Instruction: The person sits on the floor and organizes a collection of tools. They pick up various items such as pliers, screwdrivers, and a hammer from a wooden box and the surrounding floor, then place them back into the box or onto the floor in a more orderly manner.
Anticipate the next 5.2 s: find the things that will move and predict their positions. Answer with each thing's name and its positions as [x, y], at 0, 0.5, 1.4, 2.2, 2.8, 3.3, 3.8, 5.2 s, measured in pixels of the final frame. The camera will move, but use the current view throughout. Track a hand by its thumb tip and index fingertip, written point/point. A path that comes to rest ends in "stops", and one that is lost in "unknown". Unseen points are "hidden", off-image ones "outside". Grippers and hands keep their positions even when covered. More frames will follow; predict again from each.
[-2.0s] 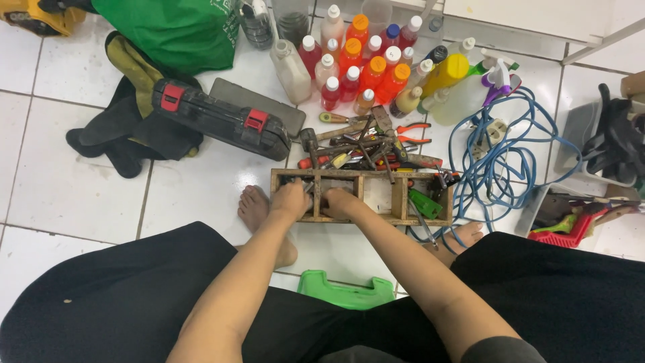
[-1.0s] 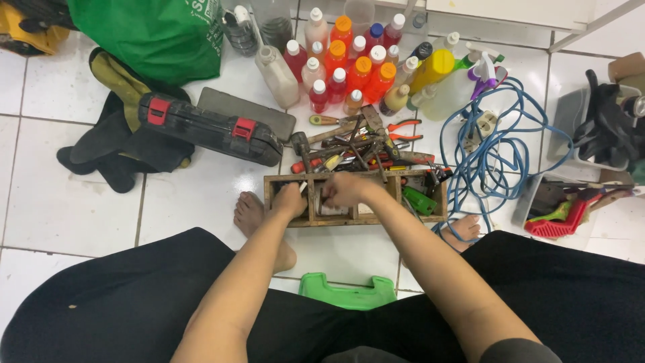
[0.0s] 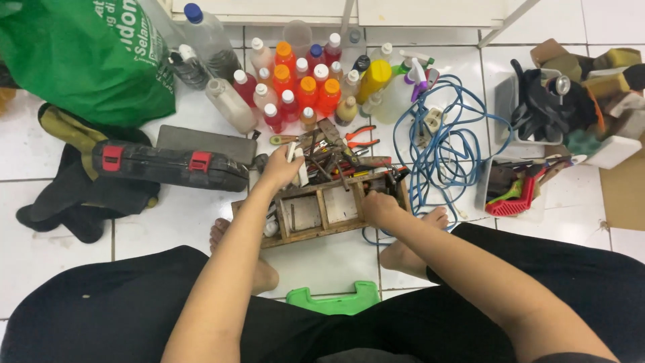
green plastic tool: hidden hidden [395, 188] [325, 169] [318, 169] [296, 174] [310, 171] [304, 179]
hex key set in orange holder: [397, 174] [397, 174] [397, 174] [397, 174] [397, 174] [397, 174] [391, 185] [331, 156]
chrome T-handle wrench: hidden hidden [380, 168] [310, 154] [333, 147] [313, 157] [321, 169] [321, 169]
left hand: [307, 158]/[295, 149] [319, 161]/[300, 144] [324, 242]/[340, 200] [335, 240]/[332, 192] [323, 180]/[323, 148] [301, 186]/[292, 170] [310, 183]/[304, 167] [303, 184]/[294, 169]
right hand: [373, 215]/[376, 211] [377, 205]/[375, 195] [384, 190]/[393, 185] [326, 164]/[326, 160] [331, 159]/[325, 168] [341, 169]/[336, 161] [387, 193]/[385, 175] [346, 159]/[354, 136]

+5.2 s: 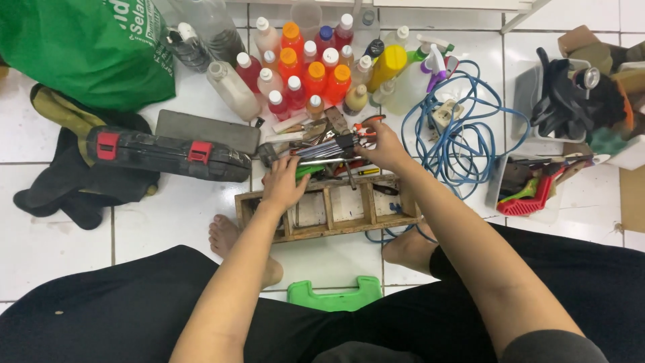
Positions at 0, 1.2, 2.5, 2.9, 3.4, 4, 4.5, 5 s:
wooden compartment box: [326, 209] [326, 209] [365, 199] [323, 121] [297, 99] [317, 72] [309, 72] [315, 81]
green plastic tool: [308, 171] [305, 172] [305, 172] [305, 172] [305, 172] [305, 172] [305, 172] [319, 242]
chrome T-handle wrench: [322, 161] [322, 161] [322, 161] [322, 161] [322, 161] [322, 161] [329, 207] [335, 243]
black-headed mallet: [266, 154] [266, 154] [266, 154] [266, 154] [266, 154] [266, 154] [266, 154] [276, 219]
red-handled screwdriver: [272, 178] [272, 178] [272, 178] [272, 178] [272, 178] [272, 178] [272, 178] [287, 235]
hammer with worn red handle: [386, 155] [386, 155] [386, 155] [386, 155] [386, 155] [386, 155] [386, 155] [395, 206]
blue extension cord: [456, 136] [456, 136] [456, 136] [456, 173] [465, 137] [462, 152] stops
left hand: [308, 176]/[299, 159] [313, 183]/[307, 186] [343, 249]/[368, 194] [302, 180]/[345, 112] [297, 150]/[318, 80] [307, 127]/[331, 59] [299, 130]/[322, 59] [303, 140]/[326, 67]
right hand: [354, 151]/[363, 126] [376, 157]/[378, 159] [449, 154]/[432, 145] [400, 201]/[401, 183] [390, 150]/[384, 141] [282, 143]/[289, 130] [285, 162]/[289, 136] [292, 200]/[300, 183]

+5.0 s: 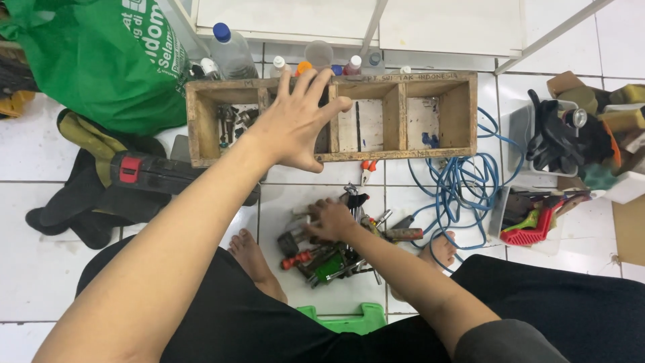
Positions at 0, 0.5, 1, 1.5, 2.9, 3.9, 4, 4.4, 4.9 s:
wooden compartment box: [333, 118] [336, 126] [348, 134] [375, 159] [351, 172] [348, 165] stops
orange-handled pliers: [368, 168] [397, 176] [404, 206] stops
hex key set in orange holder: [352, 200] [352, 200] [336, 212] [338, 223] [346, 216] stops
chrome T-handle wrench: [345, 269] [360, 272] stops
wood-handled scraper: [302, 216] [313, 227] stops
hammer with worn red handle: [403, 234] [410, 236] [416, 238] stops
blue extension cord: [462, 184] [462, 184] [462, 184] [462, 184] [462, 184] [477, 172] stops
left hand: [320, 171]/[345, 107] [320, 180]/[346, 121] [329, 188]/[353, 132] [355, 205]/[378, 157] [340, 204]/[360, 165] [344, 197]/[359, 159] [345, 196]/[360, 157] [339, 191]/[361, 165] [338, 294]/[365, 280]
right hand: [301, 225]/[308, 209] [371, 188]/[370, 182] [328, 206]/[337, 188] [343, 228]/[338, 212] [317, 260]/[314, 247] [438, 193]/[442, 179] [424, 201]/[424, 184] [415, 218]/[409, 205] [394, 281]/[359, 249]

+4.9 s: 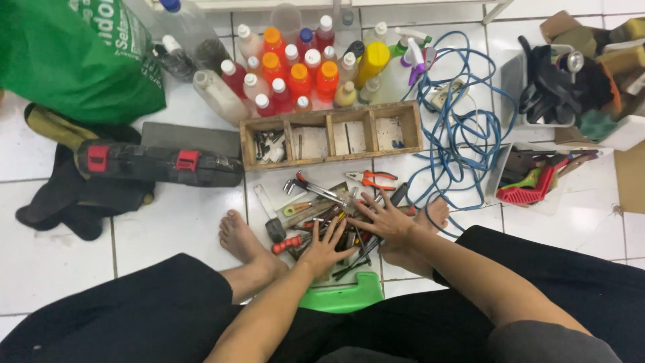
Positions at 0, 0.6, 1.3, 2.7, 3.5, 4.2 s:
left hand: [329, 267]/[355, 251] [317, 245]/[348, 228] [330, 253]/[359, 238] [319, 161]/[323, 156] [297, 134]/[299, 141] [310, 181]/[300, 181]
right hand: [384, 250]/[346, 221] [364, 220]/[339, 196] [390, 206]/[381, 175] [342, 137]/[346, 133] [346, 205]/[346, 203] [308, 164]/[302, 172]

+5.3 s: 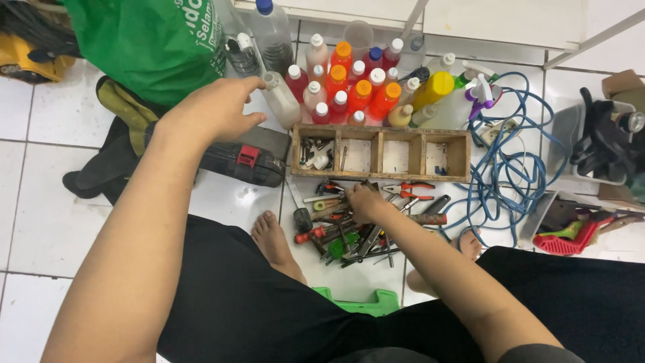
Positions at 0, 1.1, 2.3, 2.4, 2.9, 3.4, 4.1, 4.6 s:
hex key set in orange holder: [338, 190] [354, 196] [383, 194] [390, 198] [400, 190] [389, 196] [402, 202] [402, 198]
left hand: [258, 117]/[262, 90] [285, 157]/[286, 131] [390, 203]/[382, 197] [397, 213]/[387, 201] [399, 203]/[387, 193] [398, 215]/[383, 193] [401, 217]/[388, 202] [405, 211]/[391, 199]
right hand: [355, 218]/[348, 194] [357, 210]/[361, 211] [379, 205]/[384, 167] [379, 190]/[383, 170] [397, 179]/[409, 157] [405, 181]/[394, 183] [443, 176]/[434, 166] [418, 175]/[393, 169]

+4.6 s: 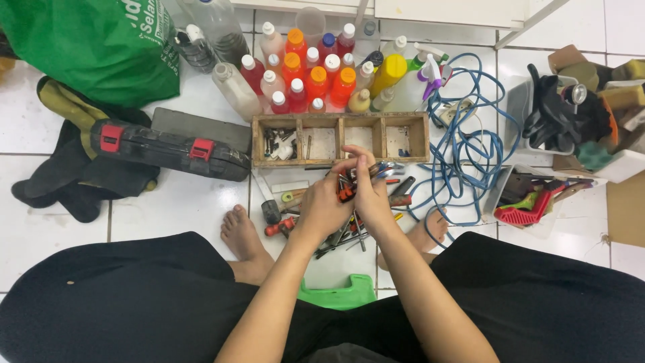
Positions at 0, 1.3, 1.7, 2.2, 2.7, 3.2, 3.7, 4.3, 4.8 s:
hex key set in orange holder: [353, 182] [366, 187] [362, 194] [285, 164] [265, 164] [271, 176] [275, 179] [301, 179] [303, 181]
left hand: [357, 194]/[345, 184] [381, 222]/[366, 160] [375, 219]/[367, 188] [306, 170]/[303, 150] [281, 170]/[258, 151] [288, 181]/[267, 167] [286, 188]/[268, 168] [306, 187]/[301, 167] [310, 193]/[299, 172]
right hand: [363, 157]/[341, 153] [401, 142]/[392, 180] [400, 139]/[388, 180] [410, 127]/[404, 158] [319, 195]/[314, 189] [303, 186]/[297, 181] [306, 183]/[299, 180] [305, 181]/[304, 174] [310, 170]/[310, 168]

